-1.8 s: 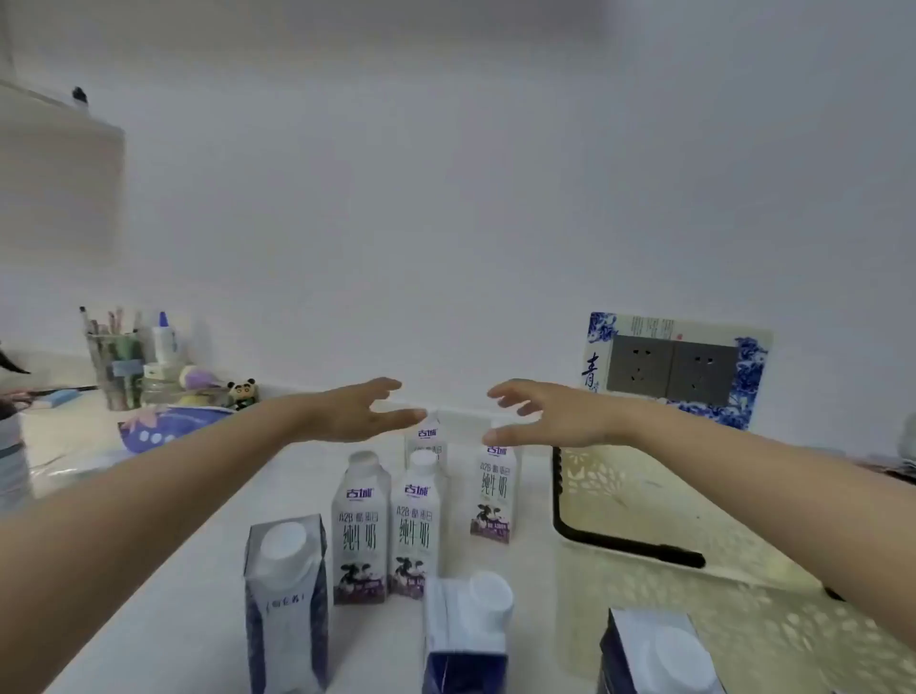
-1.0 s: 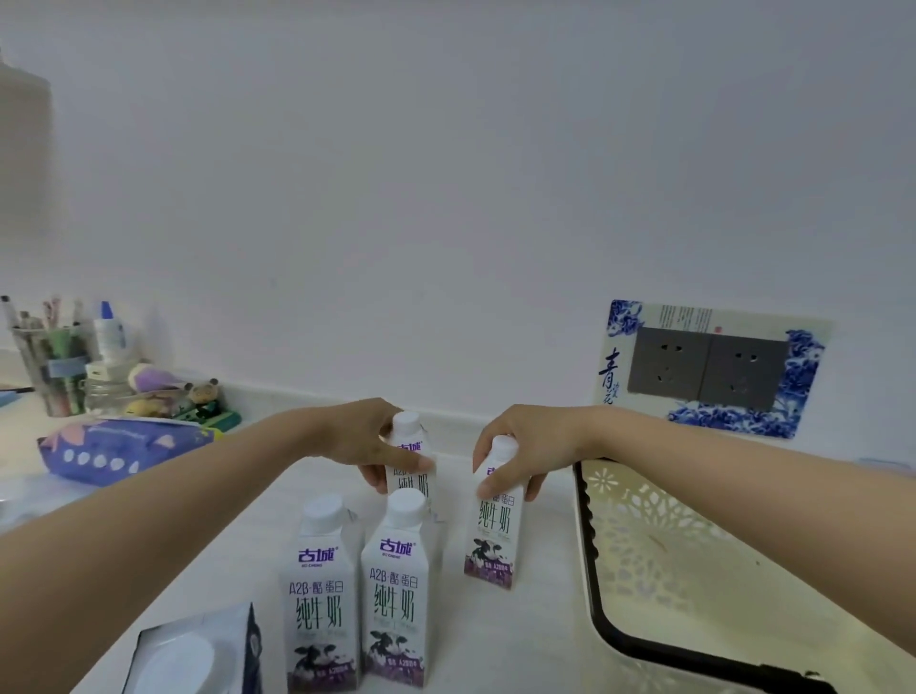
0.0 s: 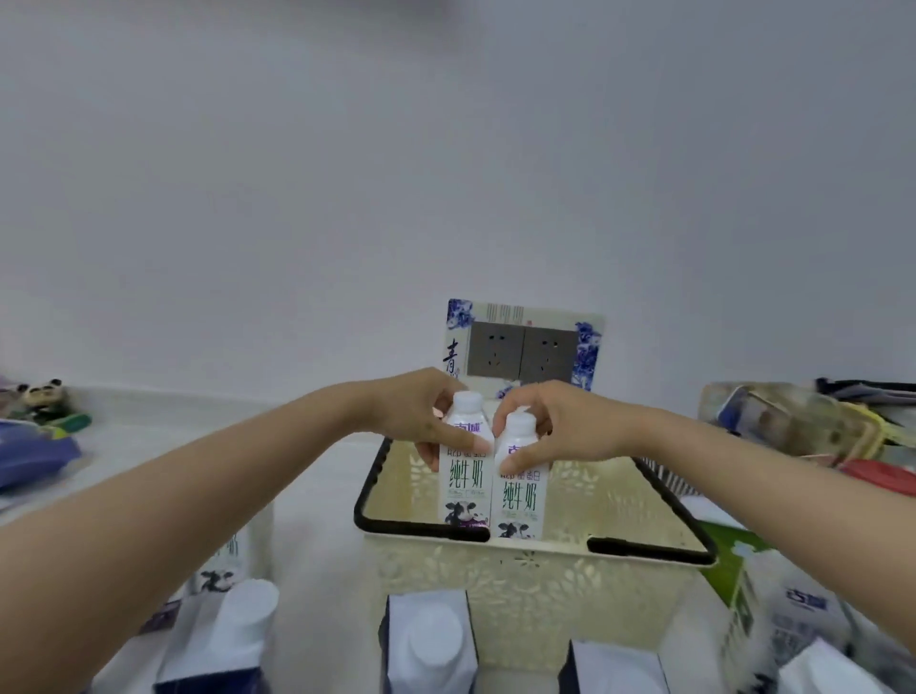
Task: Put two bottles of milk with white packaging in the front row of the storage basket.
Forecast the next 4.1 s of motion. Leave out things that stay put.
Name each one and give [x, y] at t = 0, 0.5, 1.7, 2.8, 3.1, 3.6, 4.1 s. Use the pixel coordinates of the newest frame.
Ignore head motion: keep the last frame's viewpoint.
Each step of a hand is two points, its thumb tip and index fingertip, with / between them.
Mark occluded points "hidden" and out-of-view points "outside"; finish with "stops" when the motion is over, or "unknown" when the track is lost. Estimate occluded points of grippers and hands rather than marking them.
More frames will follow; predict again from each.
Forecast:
white milk bottle with cow print: [465, 469] [443, 500] [414, 486] hidden hidden [394, 490] [394, 490]
white milk bottle with cow print: [521, 484] [494, 503] [463, 493] [450, 483] stops
white milk bottle with cow print: [165, 612] [165, 612] [165, 612] [174, 548] [176, 547] [180, 394] [424, 401]
white milk bottle with cow print: [229, 558] [229, 558] [229, 558] [240, 537] [242, 535] [261, 393] [487, 407]
left hand: [485, 447]/[475, 436] [466, 490]/[465, 452] [428, 444]/[432, 432] [155, 526]/[157, 505] [174, 538]/[192, 511] [181, 368]/[210, 357] [445, 375]/[444, 365]
right hand: [499, 470]/[497, 441] [486, 492]/[480, 460] [429, 464]/[432, 498] [194, 504]/[219, 472] [209, 525]/[207, 488] [232, 370]/[233, 323] [469, 381]/[463, 338]

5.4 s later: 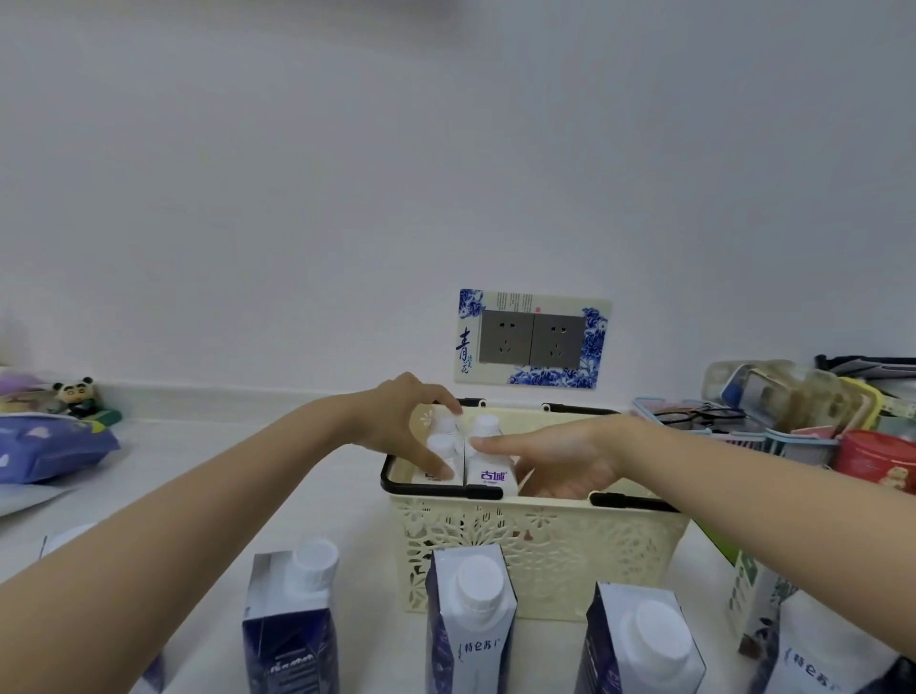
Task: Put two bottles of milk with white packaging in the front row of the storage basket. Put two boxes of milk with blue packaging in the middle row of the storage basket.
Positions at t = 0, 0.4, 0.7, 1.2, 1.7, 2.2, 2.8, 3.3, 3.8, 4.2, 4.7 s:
blue and white milk carton: [471, 630] [471, 630] [471, 630] [471, 630] [471, 657] [520, 532] [547, 381] [530, 456] [539, 475] [539, 472] [538, 458]
blue and white milk carton: [641, 647] [641, 647] [641, 647] [641, 647] [629, 693] [684, 527] [603, 393] [574, 463] [584, 471] [584, 469] [588, 458]
left hand: [449, 472]/[461, 414] [449, 470]/[440, 436] [447, 452]/[442, 420] [523, 578]/[522, 532] [511, 649]/[501, 556] [548, 484]/[530, 447] [576, 356]/[561, 339] [555, 437]/[546, 403] [565, 466]/[553, 429] [561, 458]/[550, 421] [511, 399]/[501, 381]
right hand: [472, 443]/[475, 488] [465, 437]/[458, 487] [471, 427]/[490, 470] [621, 529]/[568, 494] outside/[564, 593] [720, 518]/[650, 430] [590, 370]/[578, 330] [560, 450]/[548, 410] [564, 459]/[553, 421] [567, 457]/[556, 420] [557, 389]/[543, 379]

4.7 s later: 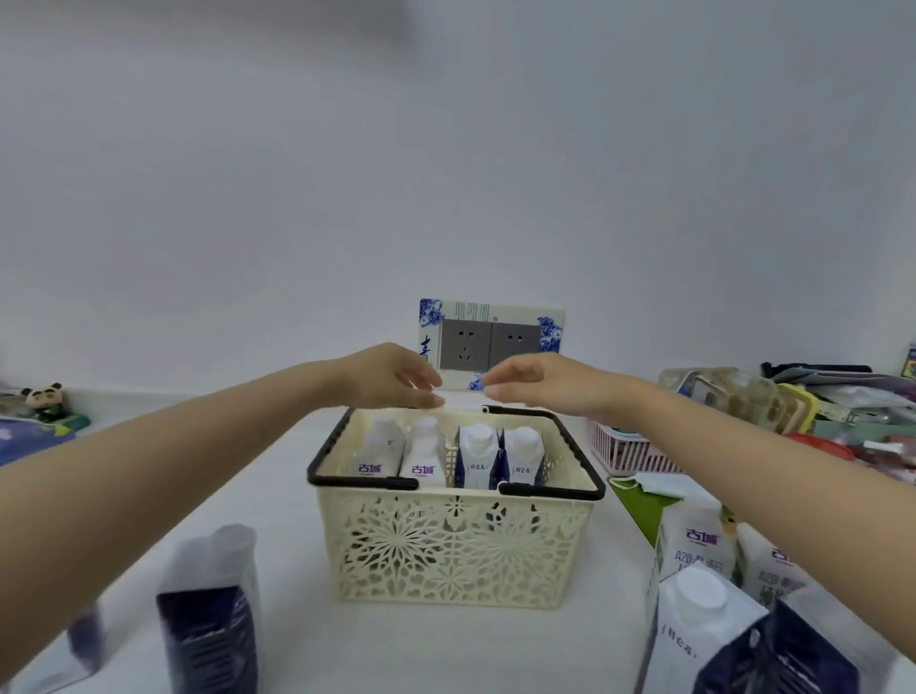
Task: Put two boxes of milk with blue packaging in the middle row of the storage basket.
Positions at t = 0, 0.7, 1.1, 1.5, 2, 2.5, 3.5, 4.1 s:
blue and white milk carton: [60, 651] [60, 651] outside outside [106, 687] [383, 348] [480, 463] [477, 466]
blue and white milk carton: [212, 618] [249, 612] [253, 618] [262, 621] [279, 622] [479, 357] [526, 465] [528, 468]
left hand: [443, 401]/[440, 386] [28, 515]/[81, 470] [69, 555]/[75, 528] [124, 593]/[155, 541] [184, 565]/[209, 553] [423, 256]/[441, 273] [497, 458]/[502, 439] [497, 463]/[503, 447]
right hand: [483, 392]/[476, 383] [162, 575]/[168, 542] [122, 573]/[191, 549] [139, 616]/[183, 567] [231, 567]/[228, 549] [469, 271]/[456, 263] [517, 454]/[509, 433] [523, 455]/[518, 445]

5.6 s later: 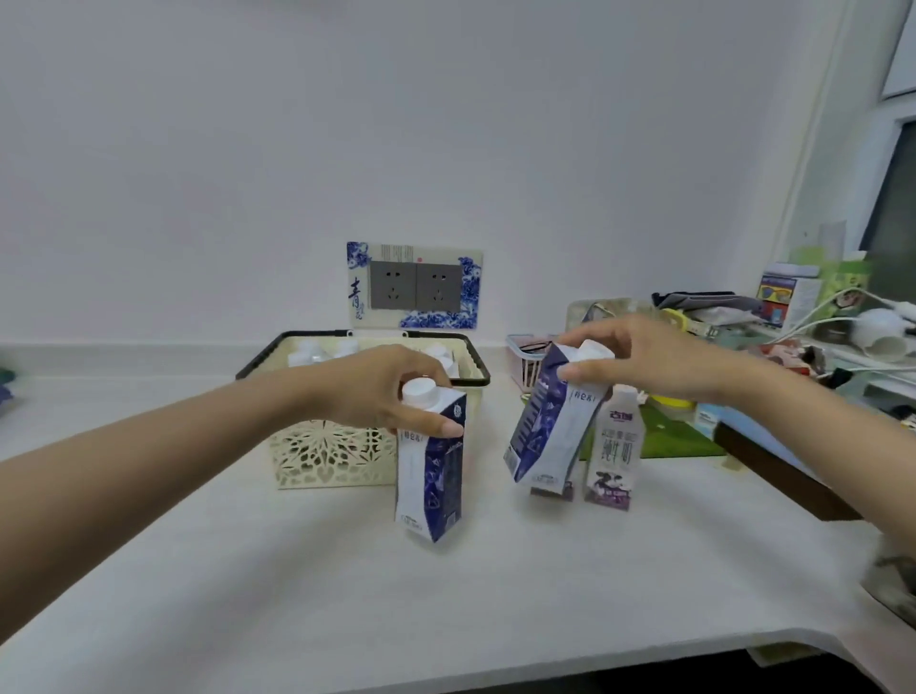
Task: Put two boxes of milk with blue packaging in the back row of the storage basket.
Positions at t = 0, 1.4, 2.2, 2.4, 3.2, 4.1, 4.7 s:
blue and white milk carton: [431, 461] [377, 482] [377, 482] [380, 484] [375, 364] [403, 351] [403, 381]
blue and white milk carton: [558, 415] [444, 359] [443, 372] stops
left hand: [464, 426]/[453, 405] [383, 311]/[411, 351] [365, 314]/[391, 349] [335, 336]/[362, 369] [309, 309]/[346, 354] [367, 302]/[380, 368] [389, 382]/[384, 383]
right hand: [566, 370]/[541, 346] [424, 354]/[418, 338] [395, 347]/[393, 358] [327, 425]/[331, 400] [368, 290]/[353, 284] [395, 301]/[381, 301] [391, 368]/[381, 366]

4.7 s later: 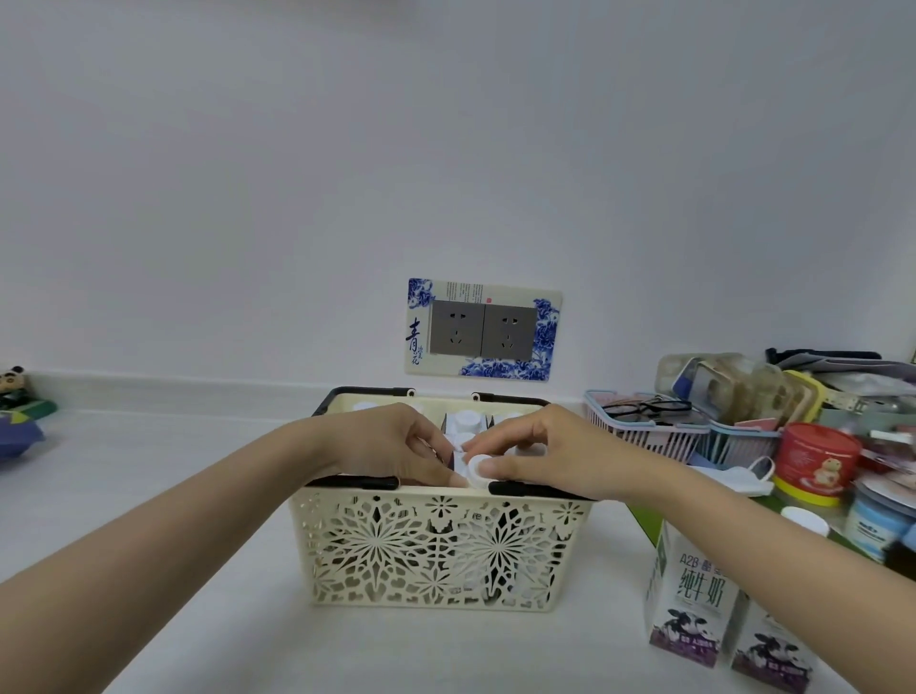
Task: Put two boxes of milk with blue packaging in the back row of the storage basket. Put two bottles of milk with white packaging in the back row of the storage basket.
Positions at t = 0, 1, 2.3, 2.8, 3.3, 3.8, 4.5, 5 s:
white milk bottle with cow print: [694, 590] [719, 595] [220, 535] [349, 356] [433, 399] [419, 443] [411, 467] [376, 466]
white milk bottle with cow print: [780, 622] [790, 606] [404, 624] [412, 622] stops
left hand: [470, 483]/[460, 476] [733, 582]/[705, 521] [257, 487]/[274, 436] [374, 291]/[371, 287] [379, 431]/[385, 426] [380, 426]/[388, 424] [379, 423]/[384, 417] [307, 444]/[336, 435]
right hand: [474, 463]/[458, 456] [768, 594]/[742, 528] [332, 634]/[334, 531] [357, 340]/[366, 304] [446, 384]/[441, 349] [409, 435]/[416, 403] [396, 426]/[407, 454] [400, 441]/[377, 448]

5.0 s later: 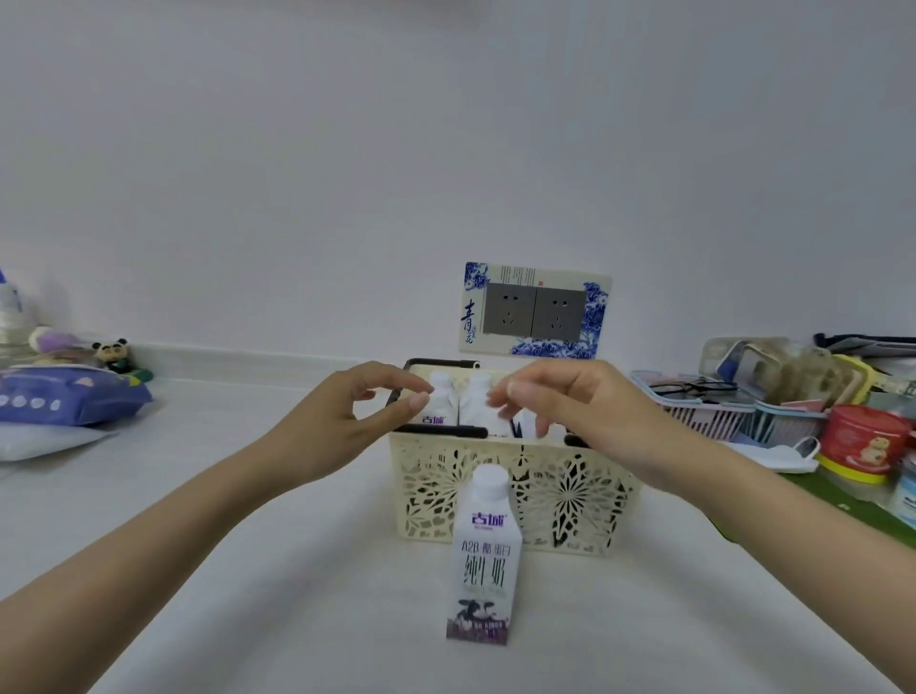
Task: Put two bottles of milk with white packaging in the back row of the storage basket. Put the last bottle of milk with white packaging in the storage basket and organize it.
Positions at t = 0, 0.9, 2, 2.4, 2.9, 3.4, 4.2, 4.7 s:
white milk bottle with cow print: [484, 558] [474, 444] [446, 413] [434, 418] stops
cream plastic basket with black handles: [515, 462] [515, 462] [515, 462] [515, 462] [515, 462] [515, 462] [521, 450] [577, 407]
left hand: [423, 394]/[435, 392] [382, 384]/[416, 381] [418, 383]/[451, 358] [417, 391]/[454, 399] [432, 373]/[456, 386] [464, 392]/[469, 380] [458, 396]/[454, 372] [523, 353]/[512, 348]
right hand: [512, 389]/[485, 397] [497, 355]/[453, 358] [471, 348]/[450, 368] [503, 381]/[475, 415] [496, 371]/[474, 392] [531, 383]/[532, 382] [602, 409]/[580, 399] [647, 359]/[631, 373]

